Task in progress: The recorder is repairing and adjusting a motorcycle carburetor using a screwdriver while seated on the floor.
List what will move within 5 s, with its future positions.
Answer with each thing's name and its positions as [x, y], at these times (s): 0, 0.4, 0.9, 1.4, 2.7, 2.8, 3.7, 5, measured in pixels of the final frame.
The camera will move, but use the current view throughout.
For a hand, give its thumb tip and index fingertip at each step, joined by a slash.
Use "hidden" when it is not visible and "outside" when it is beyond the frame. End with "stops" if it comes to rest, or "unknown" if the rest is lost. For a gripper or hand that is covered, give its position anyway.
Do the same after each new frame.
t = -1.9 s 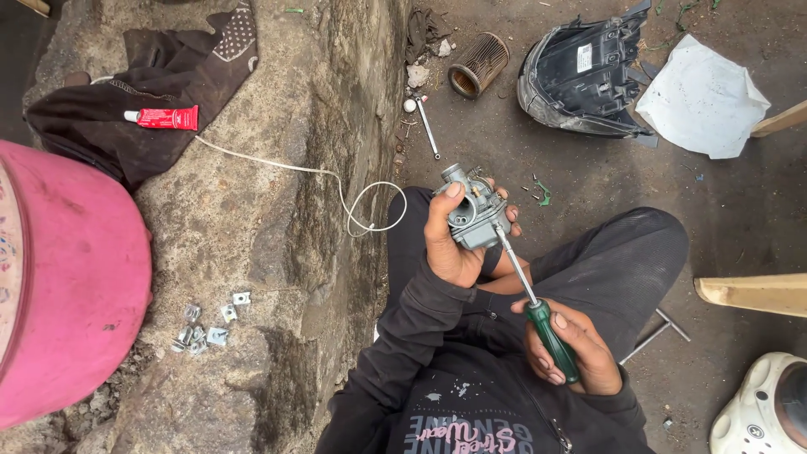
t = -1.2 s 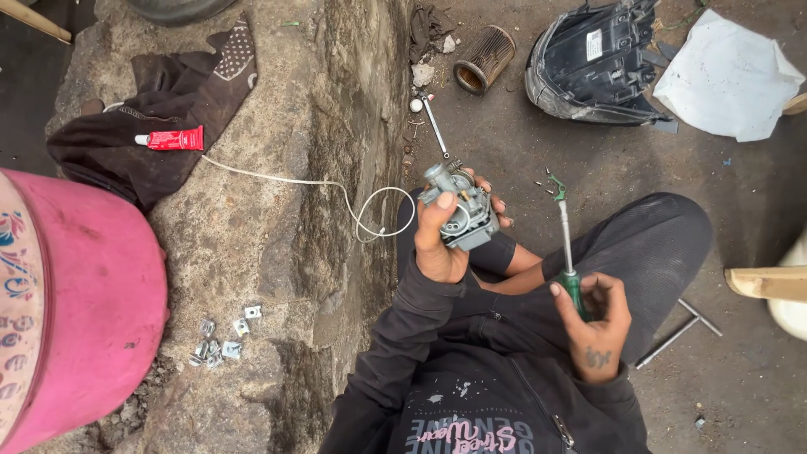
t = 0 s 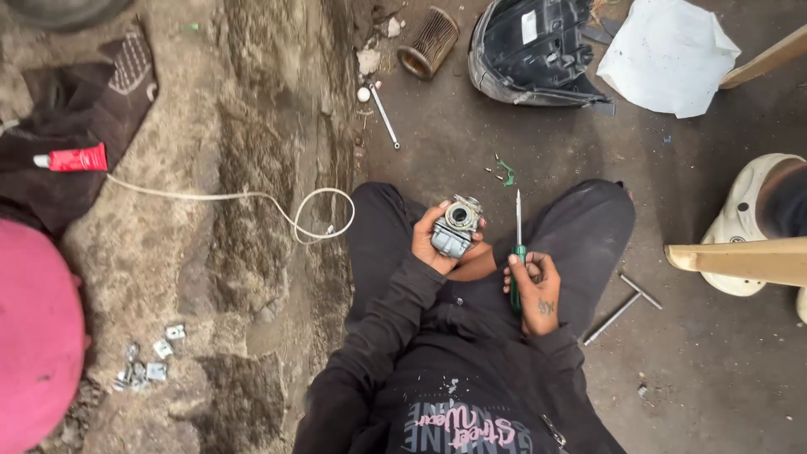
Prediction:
grey metal carburetor body: [460, 221] [428, 132] [461, 251] [432, 252] [500, 182] [499, 181] [474, 168] [480, 264]
square metal float bowl: [449, 242] [390, 178] [459, 266] [452, 267] [495, 207] [493, 207] [487, 203] [487, 340]
green-handled screwdriver: [518, 251] [505, 283] [519, 260] [519, 271] [514, 305] [512, 304] [514, 289] [528, 308]
left hand: [445, 204]/[472, 201] [350, 123]/[477, 99] [443, 226]/[477, 232] [377, 223]/[466, 216] [448, 165]/[497, 163] [446, 164]/[496, 161] [423, 166]/[459, 154] [475, 297]/[492, 304]
right hand: [514, 261]/[521, 260] [500, 290]/[507, 292] [511, 268]/[517, 268] [509, 280]/[517, 280] [533, 307]/[508, 325] [530, 307]/[506, 326] [507, 304]/[534, 296] [528, 328]/[529, 325]

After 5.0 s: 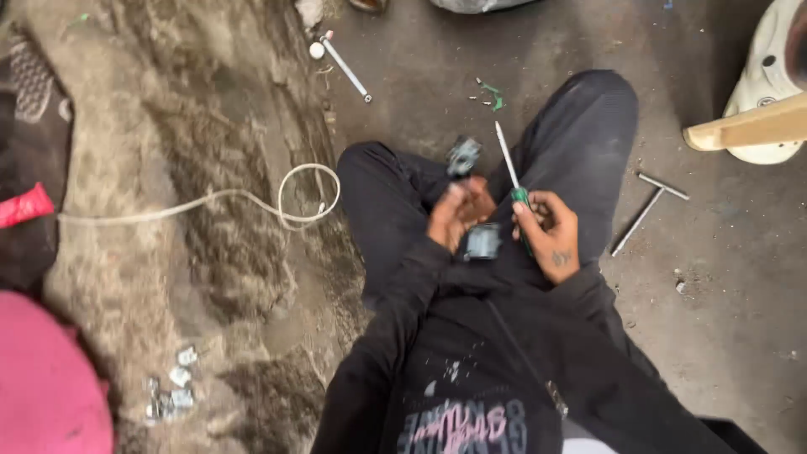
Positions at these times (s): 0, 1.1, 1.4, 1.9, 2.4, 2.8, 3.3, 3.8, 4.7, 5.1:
grey metal carburetor body: [463, 158] [548, 28] [548, 28] [548, 28] [548, 28] [548, 28] [572, 17] [514, 53] [161, 274] [236, 271]
square metal float bowl: [482, 242] [436, 127] [435, 135] [450, 108] [463, 84] [436, 58] stops
green-handled screwdriver: [518, 192] [525, 101] [536, 106] [530, 103] [532, 110] [527, 109] [532, 93] [538, 75] [456, 114] [654, 176]
left hand: [465, 196]/[485, 197] [433, 106]/[435, 112] [448, 133]/[436, 136] [470, 123]/[469, 126] [464, 91]/[458, 76] [508, 84]/[508, 42] [579, 31]/[600, 5] [418, 106]/[408, 63] [344, 179]/[260, 147] [400, 205]/[354, 171]
right hand: [523, 212]/[524, 208] [513, 120]/[515, 118] [524, 119]/[526, 123] [516, 116]/[520, 120] stops

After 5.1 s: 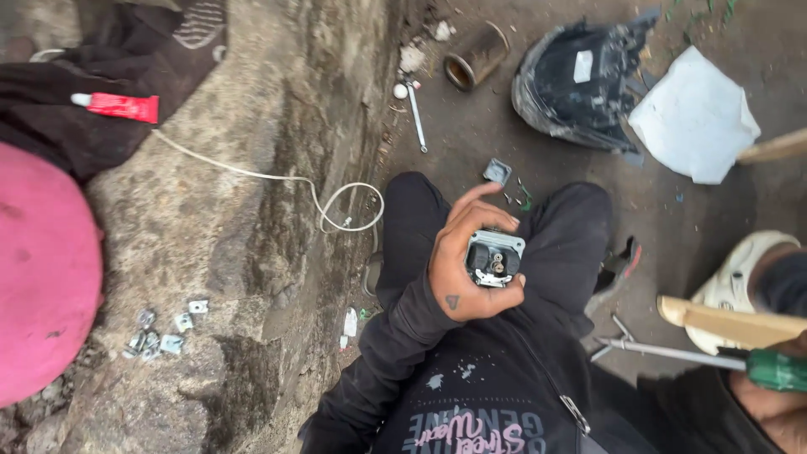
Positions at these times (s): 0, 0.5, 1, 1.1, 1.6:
grey metal carburetor body: [494, 259] [542, 306] [541, 311] [543, 312] [543, 317]
green-handled screwdriver: [744, 366] [671, 331] [667, 344] [666, 343] [643, 363]
left hand: [514, 275]/[507, 228] [544, 345]/[554, 321] [545, 353]/[549, 327] [544, 355]/[550, 329] [544, 360]/[551, 334]
right hand: [757, 318]/[757, 316] outside/[805, 353] outside/[793, 373] outside/[789, 368] outside/[790, 390]

